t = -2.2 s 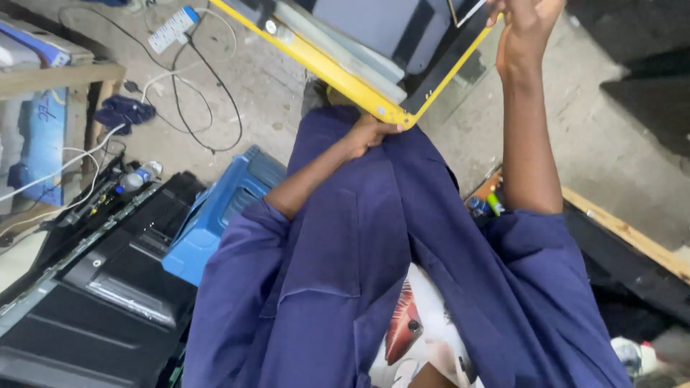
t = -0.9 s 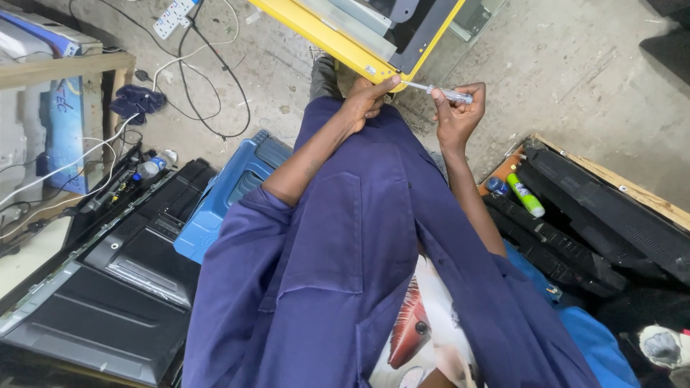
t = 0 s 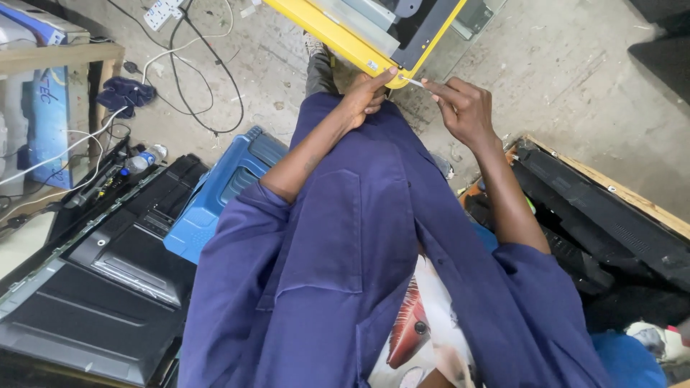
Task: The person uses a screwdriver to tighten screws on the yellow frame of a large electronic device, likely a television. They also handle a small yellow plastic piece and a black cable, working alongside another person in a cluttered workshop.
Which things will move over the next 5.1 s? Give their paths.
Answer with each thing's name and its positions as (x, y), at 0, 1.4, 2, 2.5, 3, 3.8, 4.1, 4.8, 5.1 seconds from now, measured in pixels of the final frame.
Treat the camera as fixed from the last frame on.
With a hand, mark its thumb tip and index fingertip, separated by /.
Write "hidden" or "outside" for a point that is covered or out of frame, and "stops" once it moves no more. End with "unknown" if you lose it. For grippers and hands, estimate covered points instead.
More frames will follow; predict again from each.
small clear-handled screwdriver: (423, 86) (415, 82) (413, 93) (411, 93) outside outside outside stops
left hand: (397, 69)/(394, 81) (396, 70)/(393, 81) (391, 66)/(384, 78) (382, 88)/(380, 92) (317, 56)/(323, 66) (196, 62)/(202, 81) (166, 43)/(170, 63) outside outside
right hand: (436, 90)/(423, 79) (445, 101)/(418, 79) (416, 111)/(409, 87) (400, 114)/(400, 90) outside outside outside outside outside

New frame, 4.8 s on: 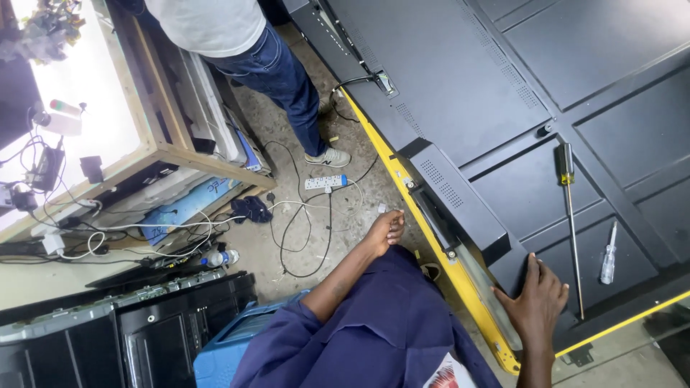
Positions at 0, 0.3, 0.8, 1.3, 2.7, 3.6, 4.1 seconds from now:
left hand: (402, 212)/(399, 221) (400, 194)/(397, 203) (400, 189)/(396, 198) (403, 195)/(400, 203) (396, 203)/(398, 210) (395, 205)/(393, 213) (422, 216)/(411, 219)
right hand: (492, 288)/(534, 254) (493, 287)/(532, 255) (491, 287)/(532, 254) (492, 286)/(532, 253) (493, 287)/(533, 255) (490, 285)/(531, 253) (524, 317)/(576, 333)

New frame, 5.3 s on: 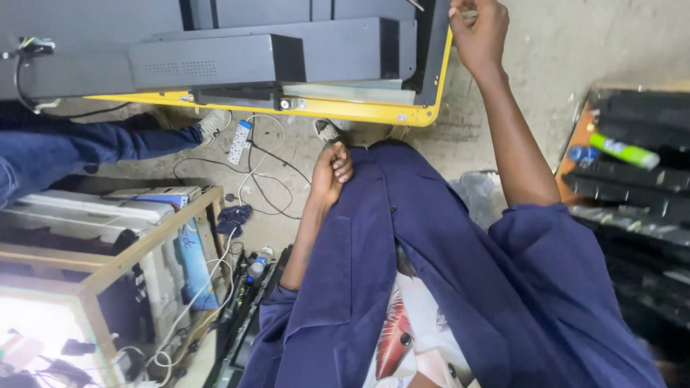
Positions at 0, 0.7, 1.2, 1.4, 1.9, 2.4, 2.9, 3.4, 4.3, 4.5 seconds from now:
small clear-handled screwdriver: (468, 14) (458, 76) (452, 118) (451, 122) (451, 125) (449, 119) (441, 123) (432, 127) stops
left hand: (339, 143)/(339, 158) (392, 136)/(399, 143) (435, 121)/(435, 122) (435, 119)/(428, 127) (432, 119)/(425, 134) (432, 120)/(424, 135) (430, 119)/(426, 130) (420, 114)/(418, 138) (431, 134)/(425, 135) (432, 134)/(430, 128)

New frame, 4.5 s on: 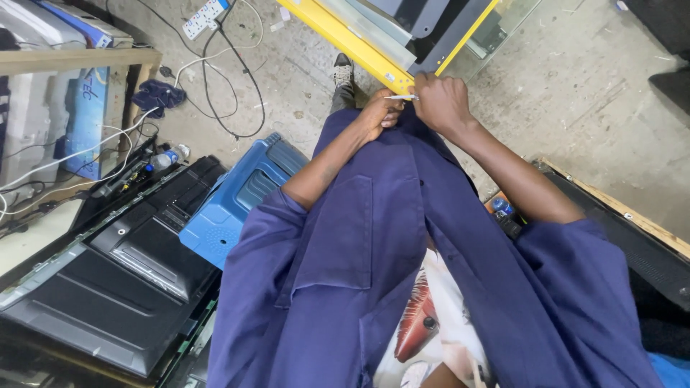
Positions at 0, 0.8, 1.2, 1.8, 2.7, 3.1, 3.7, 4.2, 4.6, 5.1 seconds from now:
small clear-handled screwdriver: (403, 97) (402, 99) (402, 100) (404, 95) (406, 96) (403, 98) (401, 97) (400, 103) (401, 96) outside
right hand: (415, 94)/(422, 88) (419, 101)/(421, 88) (413, 104)/(419, 91) (418, 99)/(422, 92) (413, 101)/(420, 88) (410, 104)/(413, 85) (413, 97)/(420, 89) (417, 101)/(417, 90) (418, 98)/(419, 86) outside

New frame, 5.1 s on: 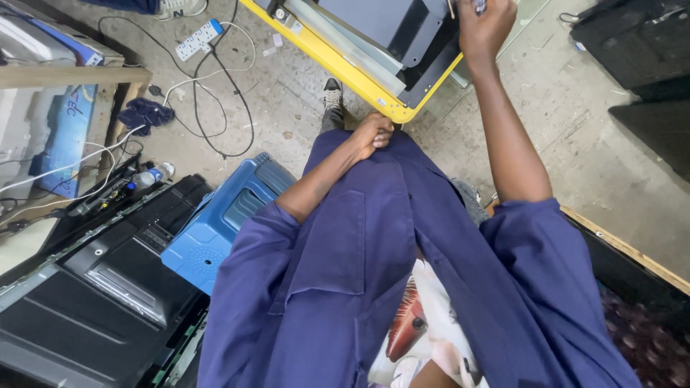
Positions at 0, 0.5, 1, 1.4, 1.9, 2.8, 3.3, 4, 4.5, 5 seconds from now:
small clear-handled screwdriver: (480, 5) (417, 59) (392, 74) (391, 104) (391, 106) (396, 109) (406, 104) (414, 115) stops
dark grey television back cover: (388, 27) (379, 37) (381, 33) (380, 33) (388, 14) (384, 17) (377, 63) (372, 59) (378, 51) (385, 45)
left hand: (392, 129)/(384, 124) (392, 129)/(384, 126) (391, 127)/(386, 124) (383, 115)/(383, 116) (394, 111)/(396, 117) (386, 120)/(387, 123) (381, 130)/(377, 129) (378, 126)/(381, 127) (383, 125)/(377, 128) (386, 124)/(376, 128)
right hand: outside/(466, 13) (388, 66)/(413, 27) (372, 93)/(408, 35) (371, 129)/(405, 70) (370, 130)/(403, 75) (375, 134)/(408, 84) (380, 119)/(416, 78) (386, 119)/(425, 86) (387, 127)/(426, 88) (389, 128)/(428, 87)

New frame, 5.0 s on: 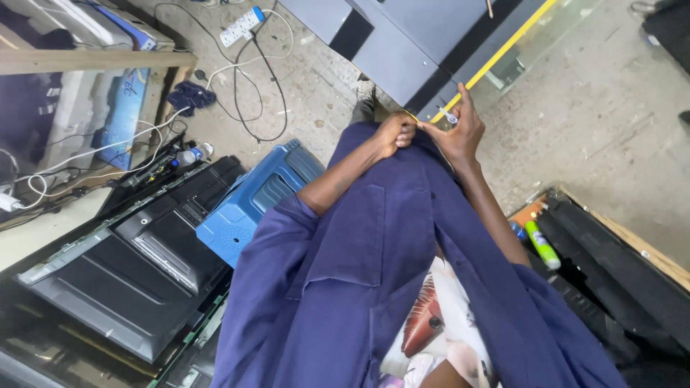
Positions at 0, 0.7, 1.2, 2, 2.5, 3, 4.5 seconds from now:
small clear-handled screwdriver: (448, 115) (466, 112) (471, 108) (459, 110) hidden hidden (426, 112)
dark grey television back cover: (415, 43) (407, 64) (415, 67) (411, 58) (405, 45) (409, 57) (419, 55)
left hand: (417, 121)/(406, 124) (413, 97)/(398, 127) (395, 93)/(406, 120) (434, 100)/(407, 114) (433, 100)/(410, 112) (434, 102)/(426, 108) (431, 96)/(420, 113)
right hand: (418, 125)/(463, 85) (447, 104)/(466, 79) stops

